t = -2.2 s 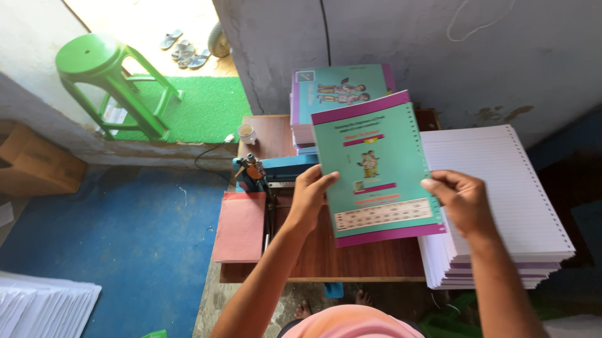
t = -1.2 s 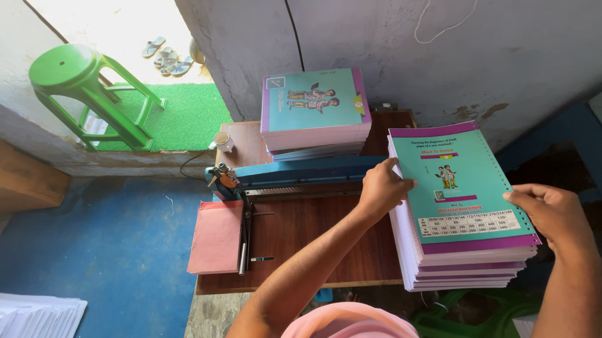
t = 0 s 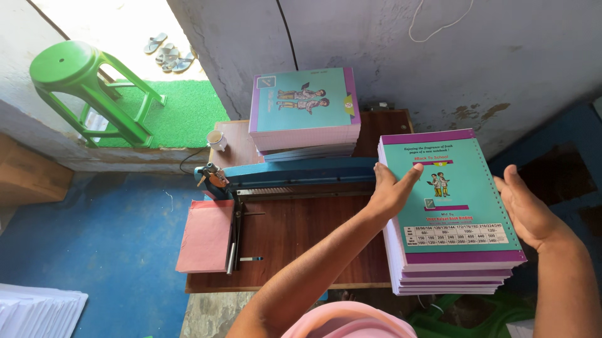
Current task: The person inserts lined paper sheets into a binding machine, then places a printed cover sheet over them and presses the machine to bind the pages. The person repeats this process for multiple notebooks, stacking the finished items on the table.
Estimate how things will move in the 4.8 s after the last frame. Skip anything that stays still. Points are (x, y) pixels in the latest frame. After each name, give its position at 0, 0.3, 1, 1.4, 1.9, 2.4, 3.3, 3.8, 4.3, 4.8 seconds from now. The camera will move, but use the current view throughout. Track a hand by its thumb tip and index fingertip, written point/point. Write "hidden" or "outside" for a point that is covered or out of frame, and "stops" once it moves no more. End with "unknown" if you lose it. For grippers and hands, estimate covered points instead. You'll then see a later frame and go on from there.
teal cover with lined sheets: (304, 100) (304, 100) (304, 100) (304, 100) (304, 100) (305, 98) (304, 98) (282, 108) (273, 170) (288, 223)
left hand: (420, 166)/(378, 162) (416, 167)/(386, 164) (351, 162)/(340, 157) (318, 158)/(314, 156) (306, 168)/(305, 166) (303, 171)/(304, 169) (302, 171)/(306, 171) (266, 128)/(249, 108) (259, 154)/(255, 152) (272, 213)/(269, 215)
right hand: (509, 165)/(477, 177) (496, 171)/(475, 184) (408, 135)/(415, 116) (341, 129)/(341, 113) (335, 129)/(335, 119) (338, 127)/(337, 116) (340, 114)/(343, 115) (329, 108)/(333, 110) (336, 142)/(334, 136) (330, 210)/(330, 206)

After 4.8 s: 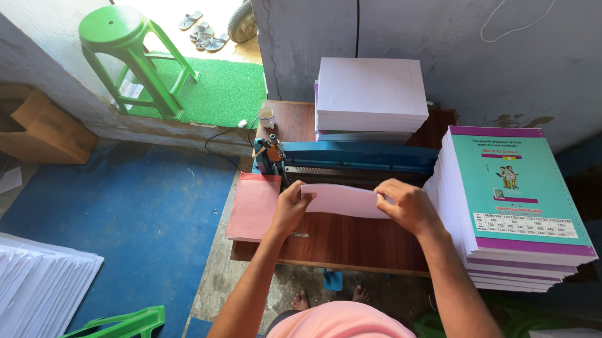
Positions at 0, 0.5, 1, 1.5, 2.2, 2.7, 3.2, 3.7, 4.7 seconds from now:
teal cover with lined sheets: (346, 200) (359, 202) (357, 198) stops
left hand: (314, 194)/(311, 195) (312, 196)/(312, 195) (309, 195)/(311, 190) (308, 191)/(312, 187) (302, 180)/(309, 179) (300, 193)/(306, 181) (307, 191)/(310, 187) stops
right hand: (379, 195)/(378, 193) (397, 202)/(426, 176) (397, 208)/(400, 206) (398, 202)/(399, 203) (402, 204)/(399, 205) (402, 203)/(400, 203) (402, 205)/(400, 208) (401, 203)/(397, 205) (409, 205)/(407, 202)

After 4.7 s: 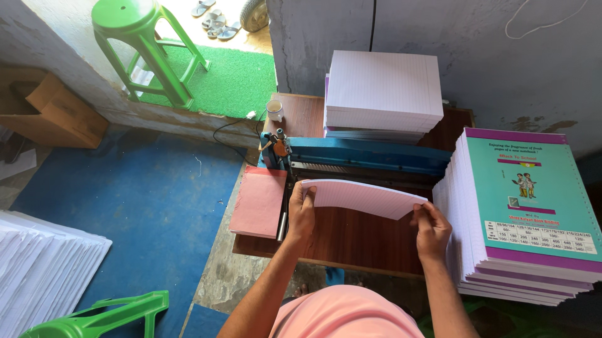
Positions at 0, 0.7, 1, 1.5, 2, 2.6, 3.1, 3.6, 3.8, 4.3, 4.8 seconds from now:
teal cover with lined sheets: (362, 197) (363, 202) (360, 203) (349, 220) (350, 209) (344, 203) stops
left hand: (313, 186)/(317, 187) (312, 193)/(314, 189) (293, 198)/(309, 198) (302, 214)/(307, 224) (311, 195)/(312, 205) (322, 202)/(311, 195) (335, 226)/(334, 229) (319, 211)/(317, 214) (320, 211)/(316, 215) (317, 211)/(317, 213) (315, 213)/(315, 216)
right hand: (417, 207)/(415, 204) (422, 207)/(419, 206) (418, 216)/(417, 209) (396, 242)/(398, 235) (394, 229)/(395, 225) (386, 216)/(387, 213) (386, 218)/(386, 213) (384, 207)/(382, 204) (386, 207)/(384, 204) (386, 210)/(387, 199) (389, 205)/(388, 206)

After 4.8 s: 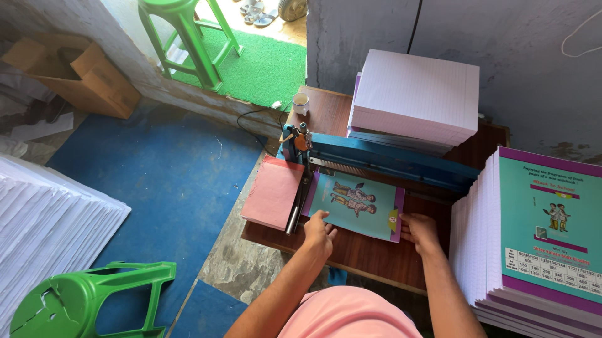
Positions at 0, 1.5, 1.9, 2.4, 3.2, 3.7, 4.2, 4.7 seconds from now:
right hand: (403, 214)/(401, 215) (386, 242)/(397, 215) (387, 241)/(403, 217) (388, 242)/(402, 216) (388, 242)/(403, 217) (389, 243)/(403, 217) (387, 243)/(403, 218) (384, 239)/(403, 222)

